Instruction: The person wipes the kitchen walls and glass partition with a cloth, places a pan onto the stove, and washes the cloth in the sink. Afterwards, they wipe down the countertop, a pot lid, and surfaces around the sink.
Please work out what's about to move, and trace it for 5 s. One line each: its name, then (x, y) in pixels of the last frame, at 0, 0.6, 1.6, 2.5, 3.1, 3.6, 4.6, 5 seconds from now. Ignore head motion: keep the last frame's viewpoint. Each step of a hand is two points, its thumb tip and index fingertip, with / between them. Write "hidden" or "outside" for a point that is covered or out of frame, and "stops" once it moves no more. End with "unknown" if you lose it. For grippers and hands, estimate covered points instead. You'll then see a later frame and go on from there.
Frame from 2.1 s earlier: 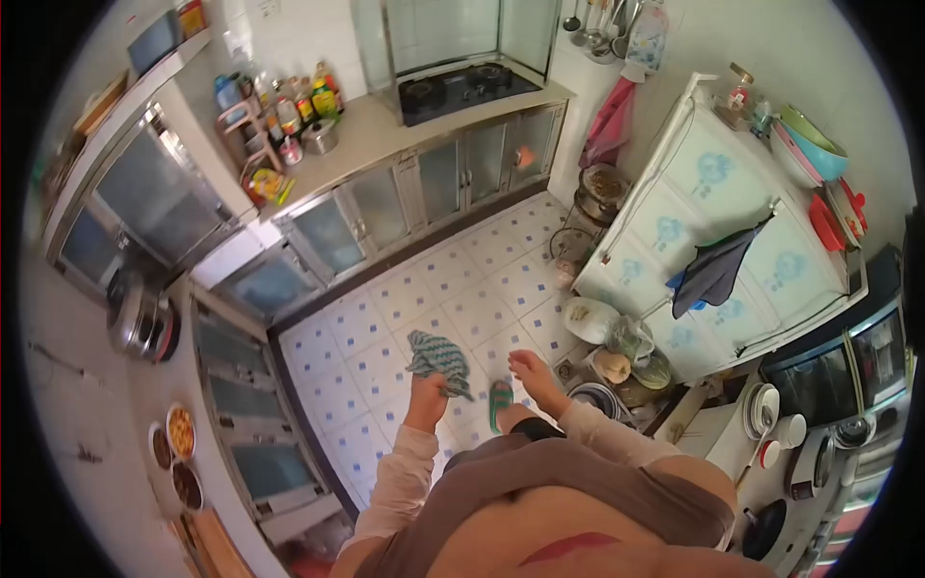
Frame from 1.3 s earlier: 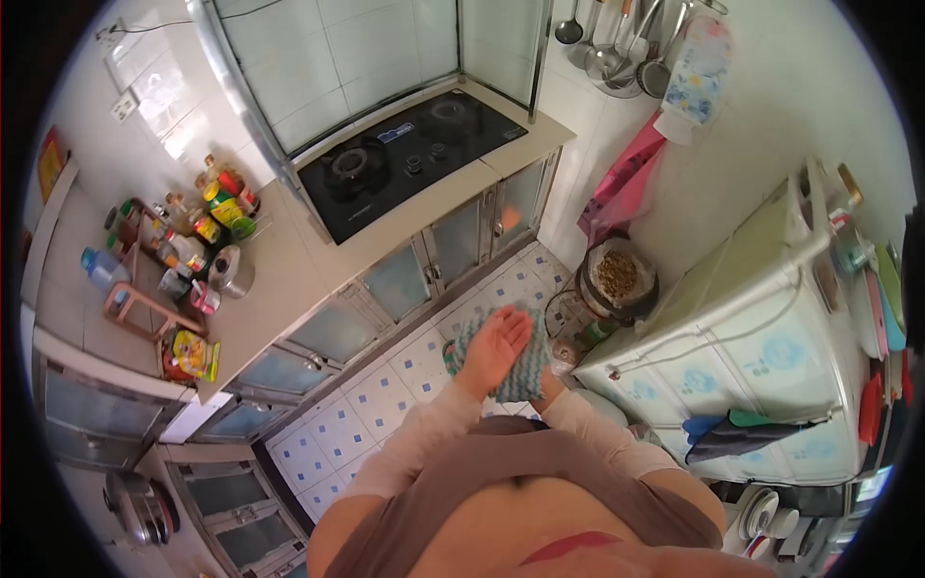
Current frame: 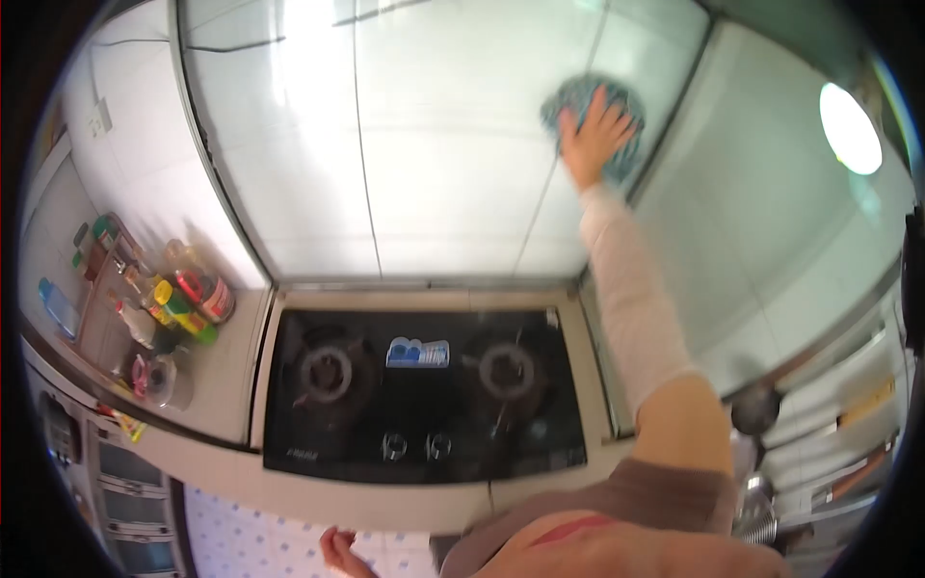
blue and gray striped cloth: (594, 124) (636, 54) (455, 160) (420, 223) (260, 129) (326, 10) (301, 89) (293, 277)
left hand: (331, 534)/(331, 527) (346, 466)/(349, 458) (362, 414)/(367, 408) (308, 456)/(313, 451) (227, 438)/(205, 442) (194, 430)/(193, 439) (191, 425)/(187, 425) (195, 434)/(192, 436)
right hand: (564, 113)/(598, 91) (600, 41)/(632, 15) (441, 187)/(420, 162) (419, 250)/(389, 240) (248, 155)/(224, 135) (309, 21)/outside (274, 99)/(258, 71) (278, 301)/(267, 282)

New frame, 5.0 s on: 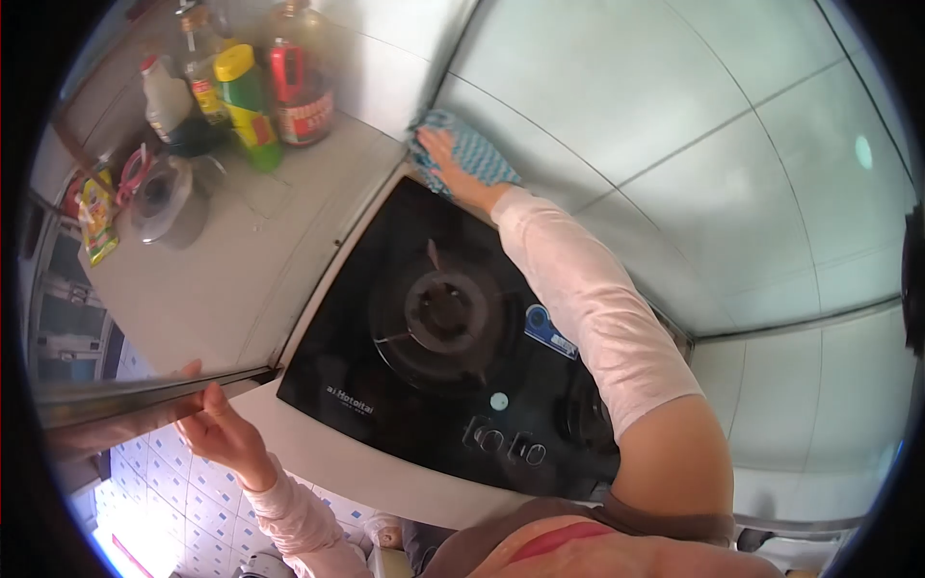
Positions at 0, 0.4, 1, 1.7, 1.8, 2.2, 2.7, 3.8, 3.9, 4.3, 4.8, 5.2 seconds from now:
blue and gray striped cloth: (461, 153) (586, 233) (561, 207) (655, 226) (645, 256) (580, 409) (485, 236) (751, 216) (667, 265) (787, 220) (628, 277) (846, 260)
left hand: (204, 383)/(193, 372) (203, 380)/(191, 364) (201, 380)/(193, 367) (207, 371)/(180, 358) (225, 437)/(179, 438) (560, 385)/(574, 366) (481, 201)/(497, 203) (732, 237)/(772, 222) (654, 272)/(685, 270) (773, 222)/(805, 218) (612, 278)/(637, 284) (842, 268)/(864, 264)
right hand: (418, 172)/(413, 136) (577, 228)/(557, 206) (548, 228)/(526, 203) (638, 240)/(632, 211) (641, 263)/(622, 243) (620, 409)/(613, 398) (631, 463)/(648, 438) (620, 520)/(622, 511) (617, 520)/(619, 512) (613, 531)/(616, 524) (614, 537)/(618, 530) (621, 516)/(623, 510)

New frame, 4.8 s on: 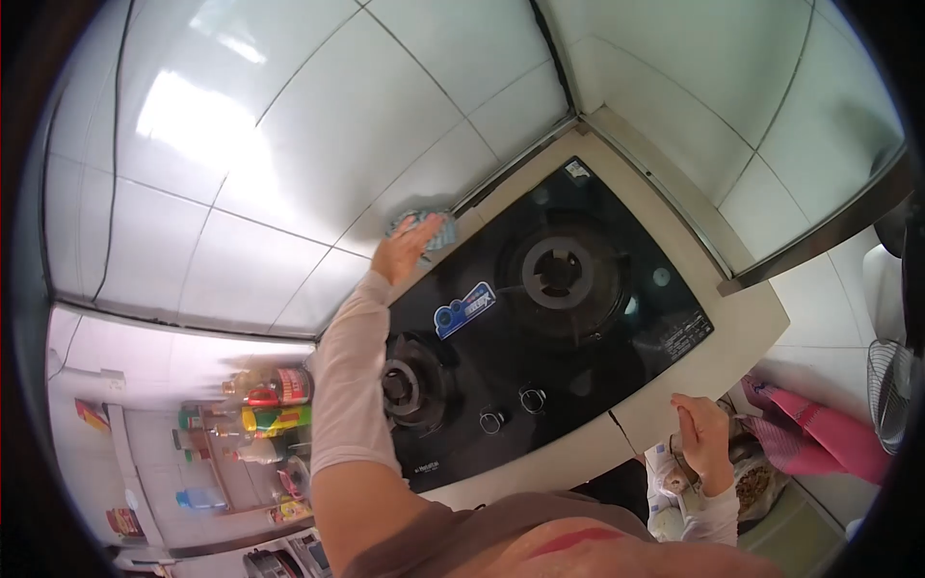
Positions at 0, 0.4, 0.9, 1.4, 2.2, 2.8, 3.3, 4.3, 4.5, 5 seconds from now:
blue and gray striped cloth: (423, 230) (274, 18) (335, 146) (512, 105) (529, 125) (540, 139) (378, 282) (370, 472) (273, 507) (228, 490)
left hand: (420, 248)/(436, 218) outside (343, 163)/(333, 124) (507, 126)/(532, 99) outside (536, 163)/(550, 138) (380, 304)/(389, 284) (349, 543)/(324, 523) (264, 559)/(246, 555) (264, 543)/(259, 544)
right hand: (685, 411)/(679, 400) (655, 388)/(649, 381) (673, 386)/(668, 377) (683, 376)/(678, 367) (704, 348)/(699, 338) (701, 384)/(695, 373) (648, 437)/(642, 430) (367, 469)/(349, 440) (286, 513)/(259, 488) (239, 506)/(216, 487)

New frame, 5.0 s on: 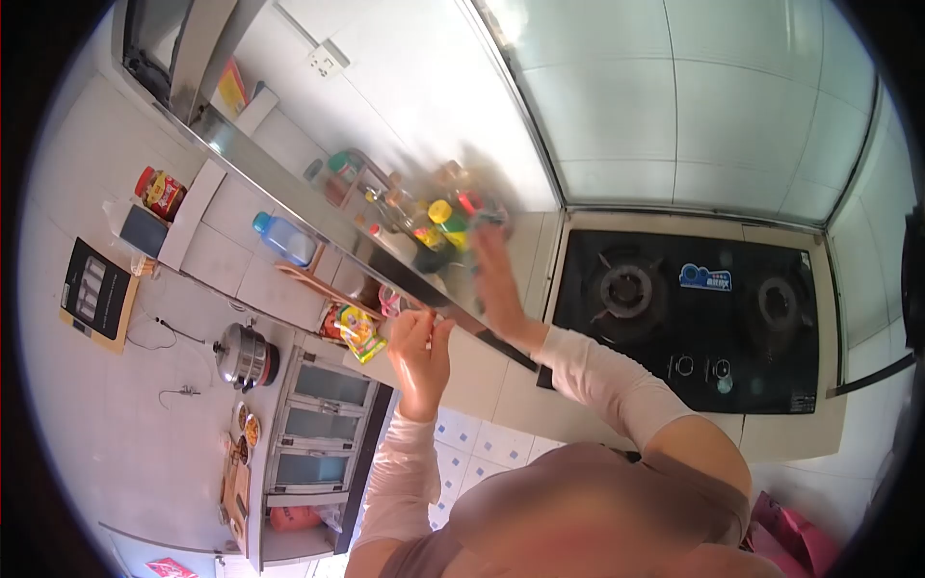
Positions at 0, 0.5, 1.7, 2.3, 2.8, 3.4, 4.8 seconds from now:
blue and gray striped cloth: (486, 234) (503, 196) outside (521, 202) (526, 204) (542, 184) (496, 260)
right hand: (473, 260)/(470, 219) (484, 211)/(488, 182) outside (511, 215)/(517, 190) (520, 202)/(527, 181) (537, 185)/(541, 170) (497, 279)/(496, 246)

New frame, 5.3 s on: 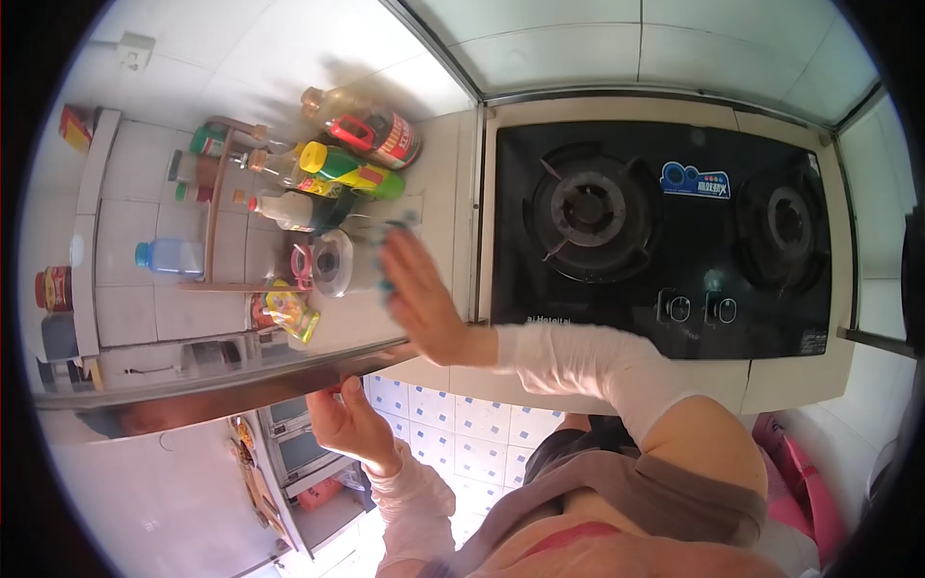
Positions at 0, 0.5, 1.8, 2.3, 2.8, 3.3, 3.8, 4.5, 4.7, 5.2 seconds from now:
blue and gray striped cloth: (393, 253) (477, 116) (395, 144) (472, 333) (733, 470) (829, 430) (847, 377) hidden hidden hidden
left hand: (344, 374)/(327, 362) (346, 374)/(320, 355) (347, 379)/(334, 372) (336, 389)/(336, 372) (676, 476)/(684, 446) (822, 418)/(832, 401) (856, 367)/(868, 367) unknown
right hand: (394, 280)/(386, 232) (455, 125)/(465, 109) (381, 174)/(391, 134) (462, 338)/(455, 318) (748, 474)/(733, 440) (835, 444)/(844, 408) (851, 408)/(861, 383) unknown

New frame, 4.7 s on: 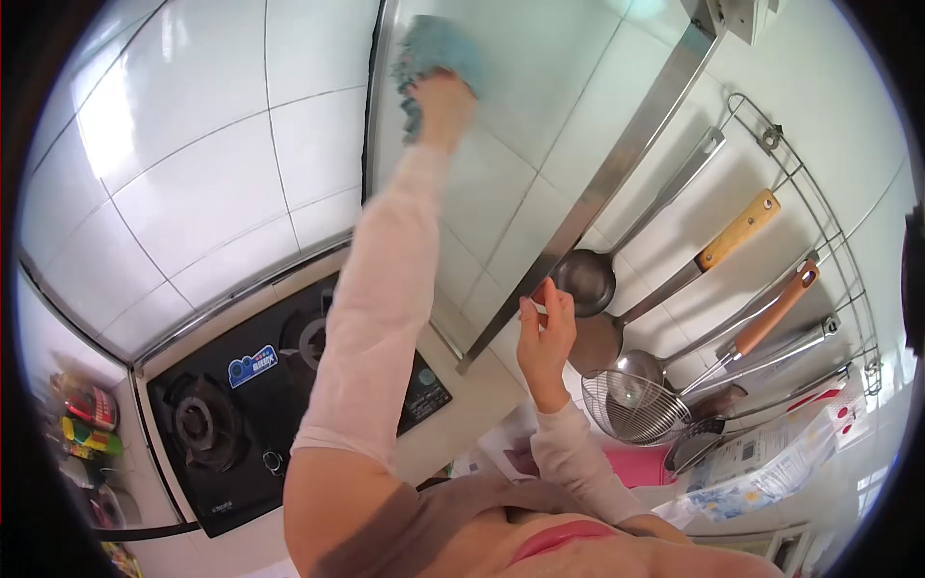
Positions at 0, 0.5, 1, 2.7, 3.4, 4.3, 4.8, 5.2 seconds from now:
blue and gray striped cloth: (437, 65) outside outside (403, 123) (424, 59) (420, 282) (377, 231) (410, 293)
left hand: (498, 73)/(482, 43) outside outside (398, 131)/(400, 122) (433, 76)/(431, 64) (431, 284)/(427, 279) (392, 243)/(387, 234) (418, 300)/(410, 287)

